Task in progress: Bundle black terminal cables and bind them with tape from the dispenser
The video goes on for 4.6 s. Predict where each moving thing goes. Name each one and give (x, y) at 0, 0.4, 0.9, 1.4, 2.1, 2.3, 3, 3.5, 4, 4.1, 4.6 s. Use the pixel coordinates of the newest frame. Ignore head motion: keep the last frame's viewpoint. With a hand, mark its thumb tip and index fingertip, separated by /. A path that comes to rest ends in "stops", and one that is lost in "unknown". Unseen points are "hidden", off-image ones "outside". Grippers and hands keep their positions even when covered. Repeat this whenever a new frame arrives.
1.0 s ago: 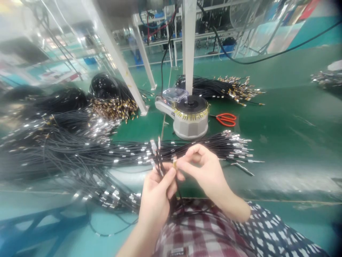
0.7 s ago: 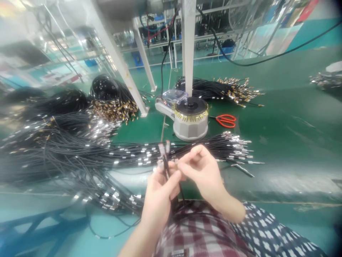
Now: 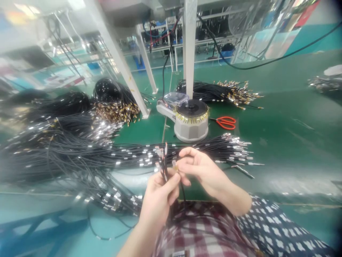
bunch of black terminal cables: (165, 173) (173, 173) (170, 171) (170, 167) (166, 168) (167, 168) (164, 168) (166, 170) stops
yellow tape piece: hidden hidden hidden hidden hidden hidden (210, 106) (183, 162) (180, 165) stops
left hand: (181, 171)/(181, 181) (188, 178)/(185, 170) (178, 166)/(182, 169) (186, 168)/(186, 169) (185, 170)/(184, 171) (185, 170)/(184, 171) (181, 170)/(177, 169) (182, 172)/(176, 162) stops
right hand: (178, 167)/(181, 158) (191, 153)/(192, 153) (186, 150)/(185, 158) (179, 176)/(184, 186) (206, 107)/(205, 107) (209, 104)/(210, 106) (205, 118)/(207, 112) (184, 168)/(185, 170) stops

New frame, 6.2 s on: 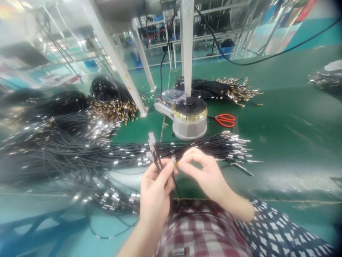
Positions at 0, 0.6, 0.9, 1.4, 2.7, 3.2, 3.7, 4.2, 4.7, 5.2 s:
bunch of black terminal cables: (159, 164) (161, 161) (161, 161) (166, 163) (176, 167) (173, 169) (164, 170) stops
left hand: (172, 163)/(172, 163) (175, 165)/(172, 167) (174, 164)/(173, 169) (178, 164)/(178, 167) (185, 172)/(184, 171) (179, 166)/(181, 173) (181, 170)/(176, 170) (182, 170)/(176, 172) stops
right hand: (180, 164)/(181, 172) (177, 162)/(176, 168) (175, 162)/(174, 168) (178, 163)/(180, 167) (186, 158)/(184, 159) (183, 156)/(187, 162) (181, 179)/(181, 177) (184, 168)/(192, 158) (182, 170)/(190, 164) (182, 168)/(190, 164)

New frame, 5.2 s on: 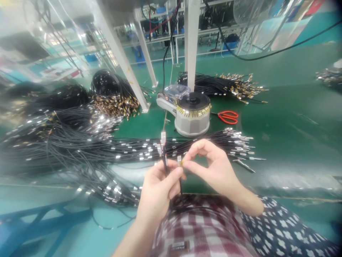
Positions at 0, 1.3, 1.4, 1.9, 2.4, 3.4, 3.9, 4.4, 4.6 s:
bunch of black terminal cables: (166, 166) (166, 166) (164, 165) (162, 163) (164, 166) (174, 163) (171, 161) (172, 163) (167, 159)
left hand: (184, 167)/(178, 168) (183, 167)/(173, 166) (182, 167)/(173, 169) (178, 163)/(175, 166) (184, 166)/(177, 172) (186, 165)/(185, 164) (180, 160)/(183, 163) (189, 162)/(185, 165) (185, 160)/(180, 165)
right hand: (184, 163)/(193, 159) (184, 161)/(193, 157) (183, 162)/(192, 157) (179, 159)/(190, 152) (181, 160)/(191, 150) (207, 174)/(206, 185) (183, 155)/(183, 160) (187, 157)/(185, 165) (213, 112)/(209, 112)

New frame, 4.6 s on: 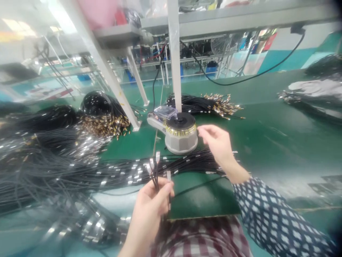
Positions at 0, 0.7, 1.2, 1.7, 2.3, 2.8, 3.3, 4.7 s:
bunch of black terminal cables: (156, 183) (157, 182) (156, 183) (155, 188) (156, 192) (156, 194) (154, 189) (159, 190)
yellow tape piece: hidden hidden (199, 122) (173, 176) (168, 183) (168, 185) (167, 186) (168, 188)
left hand: (174, 183)/(170, 188) (173, 182)/(171, 188) (172, 182)/(170, 188) (172, 187)/(168, 180) (173, 190)/(170, 182) (171, 189)/(168, 182) (170, 188)/(164, 190) (173, 192)/(171, 196)
right hand: (198, 132)/(195, 132) (197, 122)/(198, 124) (194, 126)/(197, 124) (174, 181)/(179, 184) (172, 183)/(175, 187) (171, 184)/(176, 188) (171, 186)/(172, 190) (170, 185)/(169, 191)

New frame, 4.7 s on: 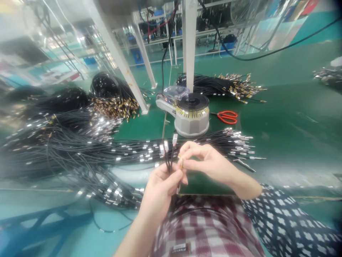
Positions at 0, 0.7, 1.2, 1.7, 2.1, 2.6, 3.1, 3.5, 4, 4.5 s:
bunch of black terminal cables: (170, 166) (162, 162) (168, 171) (168, 173) (168, 173) (167, 173) (166, 172) (169, 171) (166, 173) (169, 172)
yellow tape piece: (181, 164) (200, 178) (217, 190) stops
yellow tape piece: hidden (184, 152) (187, 158) (183, 161) (183, 161) (182, 161) (183, 161) stops
left hand: (184, 169)/(182, 173) (175, 160)/(176, 163) (183, 167)/(179, 161) (184, 170)/(180, 159) (184, 170)/(180, 158) (183, 170)/(181, 157) (183, 168)/(181, 171) (184, 168)/(185, 174) (185, 168)/(183, 174) (188, 170)/(188, 177)
right hand: (181, 163)/(181, 168) (184, 166)/(187, 170) (189, 159)/(198, 151) (186, 162)/(196, 153) (186, 162)/(196, 155) (186, 160)/(196, 156) (186, 161)/(197, 153) (185, 160)/(198, 152) (185, 163)/(199, 153) (184, 162)/(186, 153)

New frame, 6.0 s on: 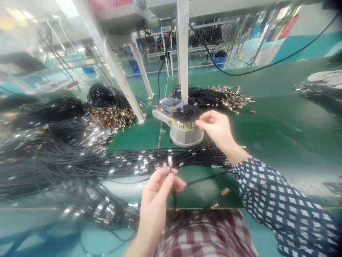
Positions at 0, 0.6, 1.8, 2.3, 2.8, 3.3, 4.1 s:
bunch of black terminal cables: (173, 184) (173, 188) (175, 187) (174, 188) (172, 193) (171, 192) (168, 194)
yellow tape piece: (201, 118) (181, 167) (179, 169) (179, 170) (177, 172) (175, 170) (171, 172)
left hand: (174, 173)/(176, 173) (177, 175)/(175, 167) (179, 183)/(176, 167) (179, 184)/(177, 169) (177, 178)/(176, 174) (174, 171)/(173, 176) (171, 173)/(169, 173)
right hand: (196, 122)/(201, 120) (183, 168)/(187, 173) (183, 171)/(187, 176) (182, 171)/(186, 174) (181, 172)/(183, 176) (183, 165)/(179, 174) (175, 170)/(174, 175)

